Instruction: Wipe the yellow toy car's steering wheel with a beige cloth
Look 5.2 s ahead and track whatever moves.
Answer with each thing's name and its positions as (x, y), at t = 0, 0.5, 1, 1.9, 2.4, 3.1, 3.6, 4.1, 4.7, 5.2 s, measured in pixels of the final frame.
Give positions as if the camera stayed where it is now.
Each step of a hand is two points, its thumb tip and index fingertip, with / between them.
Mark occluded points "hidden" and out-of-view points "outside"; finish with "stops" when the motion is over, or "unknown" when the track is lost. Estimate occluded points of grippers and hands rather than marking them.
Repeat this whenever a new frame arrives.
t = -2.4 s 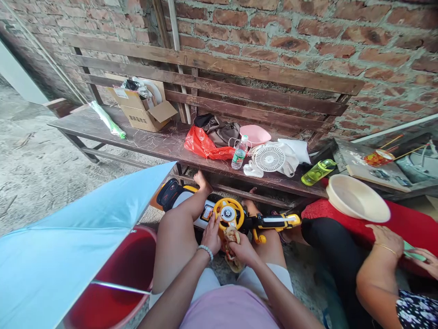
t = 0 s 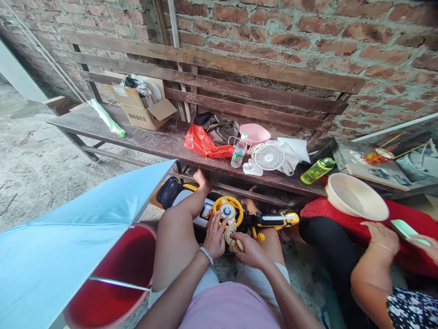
beige cloth: (233, 239) (227, 232) (227, 231) (226, 231) (244, 190) (231, 236) (228, 202) (218, 232) (213, 218) (216, 212)
left hand: (222, 238)/(228, 219) (222, 227)/(230, 225) unknown
right hand: (239, 253)/(227, 239) (233, 244)/(222, 225) (235, 230)/(236, 217) (217, 243)/(224, 221) (237, 195)/(241, 190) (233, 237)/(225, 236) (234, 206)/(226, 199) (224, 238)/(219, 227) (217, 223)/(210, 214) (220, 216)/(212, 210)

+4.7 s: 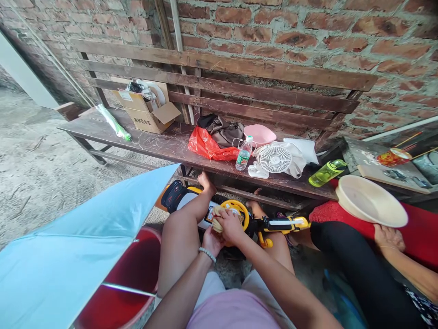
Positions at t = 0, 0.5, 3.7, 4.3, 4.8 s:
beige cloth: (218, 223) (221, 217) (243, 241) (244, 201) (224, 205)
left hand: (213, 225)/(220, 222) (215, 225)/(220, 224) (230, 225)/(229, 228) (232, 227)/(231, 228) (229, 227)/(227, 227)
right hand: (222, 228)/(215, 219) (225, 221)/(217, 214) (249, 225)/(247, 227) (242, 200)/(245, 205) (207, 217)/(206, 216)

